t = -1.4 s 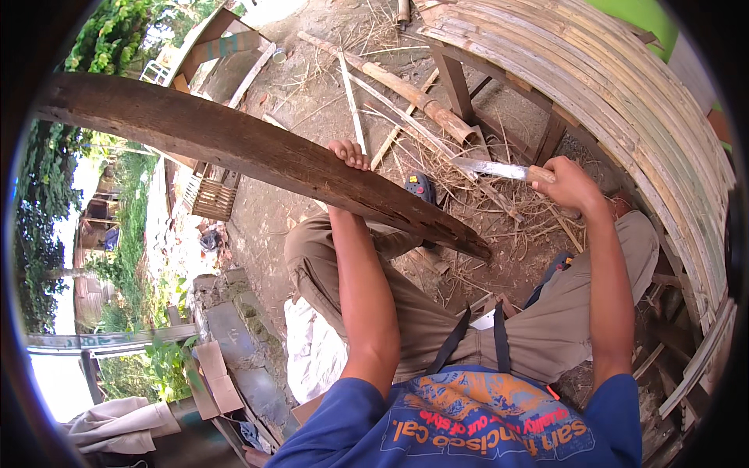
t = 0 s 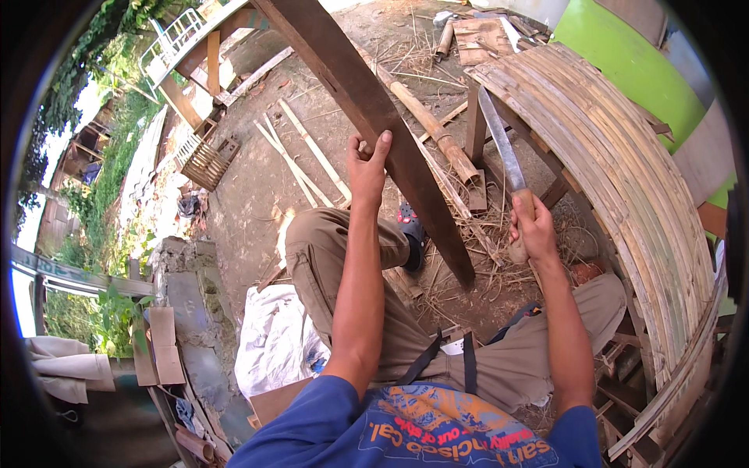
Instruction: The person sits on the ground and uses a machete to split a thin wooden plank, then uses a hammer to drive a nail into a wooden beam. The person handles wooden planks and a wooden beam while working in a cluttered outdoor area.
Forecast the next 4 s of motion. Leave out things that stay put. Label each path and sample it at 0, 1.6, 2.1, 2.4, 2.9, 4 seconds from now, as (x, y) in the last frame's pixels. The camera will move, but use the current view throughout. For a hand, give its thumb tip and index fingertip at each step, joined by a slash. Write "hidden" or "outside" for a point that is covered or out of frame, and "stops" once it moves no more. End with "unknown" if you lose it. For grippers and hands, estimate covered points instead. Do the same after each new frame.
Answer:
long dark wooden beam: (369, 111) (367, 51) (365, 42) (365, 44) (386, 36) (347, 41)
left hand: (381, 132)/(376, 132) (429, 147)/(403, 139) (444, 138)/(399, 120) (443, 134)/(396, 124) (448, 133)/(410, 117) (423, 129)/(414, 120)

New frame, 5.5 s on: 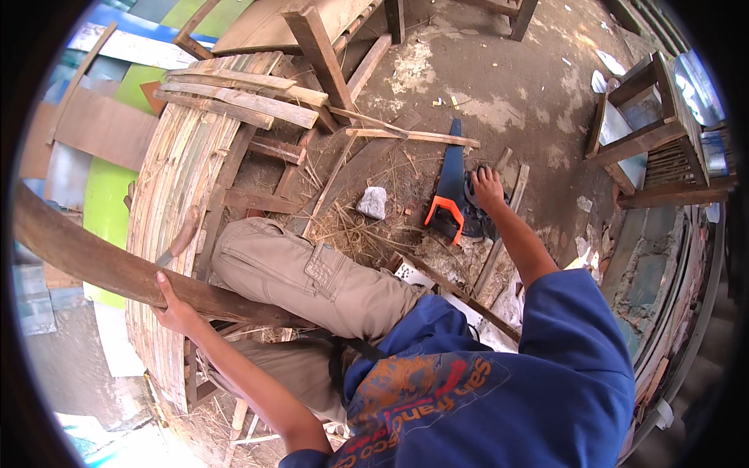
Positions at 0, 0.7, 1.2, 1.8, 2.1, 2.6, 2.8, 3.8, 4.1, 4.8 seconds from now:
long dark wooden beam: (129, 276) (133, 253) (136, 231) (140, 352) (153, 388) (172, 387) (175, 382) (171, 392) (156, 384) (130, 377)
claw hammer: hidden hidden (337, 183) (233, 312) (241, 328) (226, 346) (246, 342) (211, 347) (167, 373) (119, 402)
left hand: (160, 271)/(156, 280) (172, 259)/(165, 266) (181, 257)/(173, 255) (159, 353)/(157, 341) (167, 397)/(166, 366) (173, 402)/(171, 375) (168, 397)/(167, 378) (178, 413)/(175, 379) (181, 405)/(178, 378) (158, 403)/(158, 374)
right hand: (476, 185)/(475, 172) (471, 197)/(473, 187) (348, 203)/(348, 199) (232, 332)/(234, 321) (242, 341)/(240, 335) (218, 344)/(226, 351) (238, 345)/(244, 349) (220, 364)/(214, 350) (172, 390)/(179, 380) (118, 420)/(123, 404)

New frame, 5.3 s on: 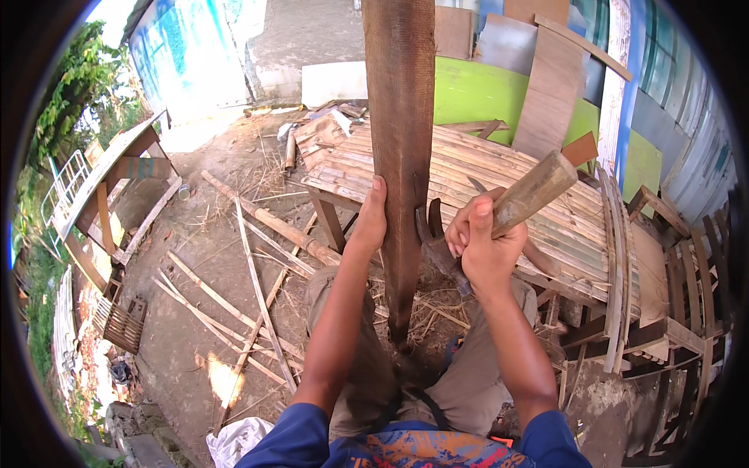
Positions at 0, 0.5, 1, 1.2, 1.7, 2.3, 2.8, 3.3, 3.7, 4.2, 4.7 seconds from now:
long dark wooden beam: (401, 140) (402, 139) (416, 144) (423, 148) (420, 145) (416, 151) (425, 153) (428, 156) (441, 159) (425, 153) (416, 137)
claw hammer: (491, 216) (491, 218) (503, 186) (512, 187) (495, 263) (504, 214) (505, 193) (511, 248) (531, 238) (509, 296) (514, 195)
left hand: (365, 178)/(389, 181) (374, 176)/(400, 180) (387, 177)/(409, 201) (391, 183)/(412, 208) (388, 182)/(416, 199) (390, 187)/(419, 204) (403, 183)/(418, 210) (400, 183)/(426, 204) (410, 190)/(424, 216) (395, 183)/(424, 197) (391, 179)/(422, 193)
right hand: (483, 197)/(474, 210) (483, 209)/(472, 208) (486, 147)/(475, 184) (525, 90)/(524, 148) (484, 230)/(482, 259) (490, 163)/(486, 214) (473, 120)/(503, 168) (517, 205)/(510, 248) (528, 192)/(522, 240) (506, 255)/(504, 274) (492, 142)/(497, 195)

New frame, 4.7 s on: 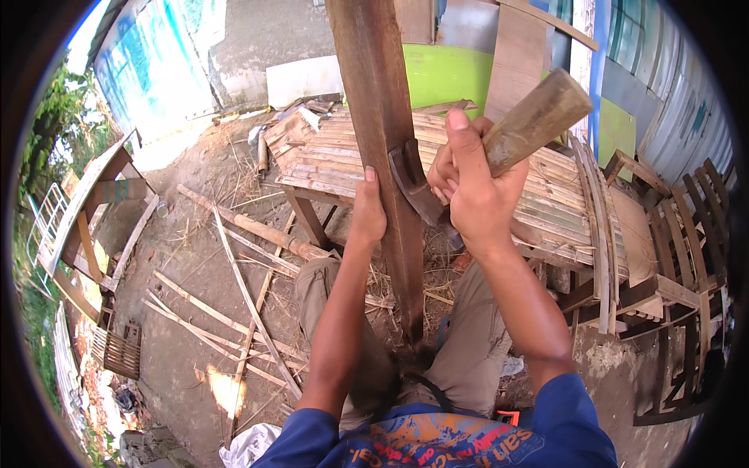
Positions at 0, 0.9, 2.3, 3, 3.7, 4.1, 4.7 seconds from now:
long dark wooden beam: (382, 123) (390, 131) (431, 147) (430, 162) (428, 151) (435, 151) (421, 151)
claw hammer: (480, 164) (484, 190) (542, 223) (524, 192) (533, 189) (533, 180) (499, 192)
left hand: (361, 167)/(394, 177) (372, 184)/(398, 195) (417, 207)/(428, 223) (417, 201)/(426, 222) (403, 196)/(426, 217) (415, 198)/(430, 214) (400, 186)/(420, 209)
right hand: (451, 116)/(463, 166) (508, 133)/(489, 183) (538, 147)/(556, 205) (495, 121)/(533, 173) (520, 91)/(548, 152) (499, 99)/(545, 137) (454, 138)/(486, 162)

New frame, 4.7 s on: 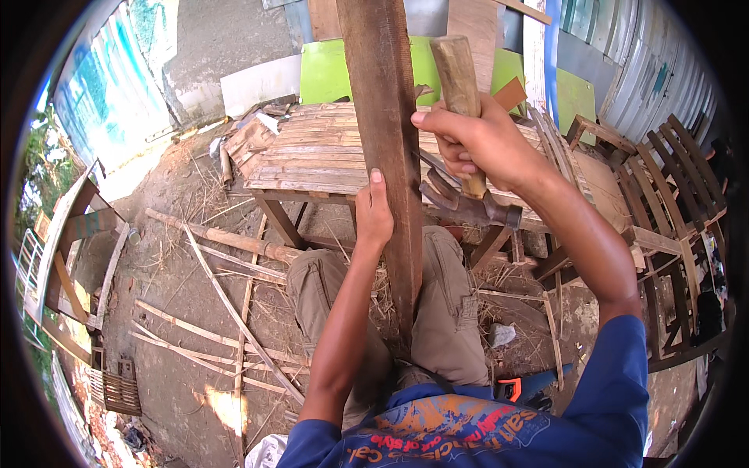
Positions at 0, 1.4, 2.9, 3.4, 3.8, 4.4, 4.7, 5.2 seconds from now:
long dark wooden beam: (389, 135) (369, 132) (378, 170) (350, 142) (328, 156) (496, 255) (500, 284) (493, 302)
claw hammer: (470, 158) (637, 59) (450, 279) (456, 275) (428, 276) (457, 307) (471, 327) hidden
left hand: (372, 170)/(394, 190) (353, 158)/(378, 171) (411, 236)/(377, 225) (381, 208)/(348, 191) (320, 223)/(296, 188) (402, 302)/(413, 268) (418, 313)/(431, 283) (415, 309)/(433, 280)

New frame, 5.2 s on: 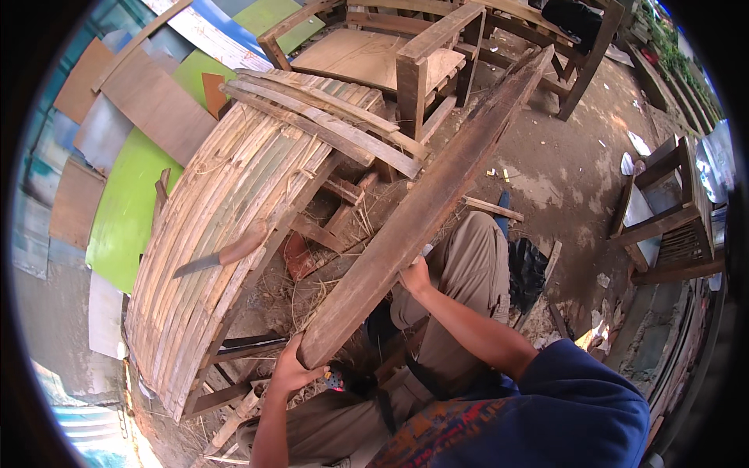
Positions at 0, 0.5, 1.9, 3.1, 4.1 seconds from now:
long dark wooden beam: (369, 278) (380, 281) (368, 298) (379, 243) (353, 190)
bunch of loose bamboo slats: (328, 117) (328, 117) (295, 106) (284, 103) (284, 103)
left hand: (327, 369)/(309, 334) (335, 359)/(315, 321) (360, 334)/(333, 311) (352, 325)/(337, 297) (329, 282)/(318, 273)
right hand: (393, 256)/(395, 258) (464, 237)/(438, 234) (367, 113)/(376, 109) (410, 222)/(420, 196) (338, 170)/(372, 160)

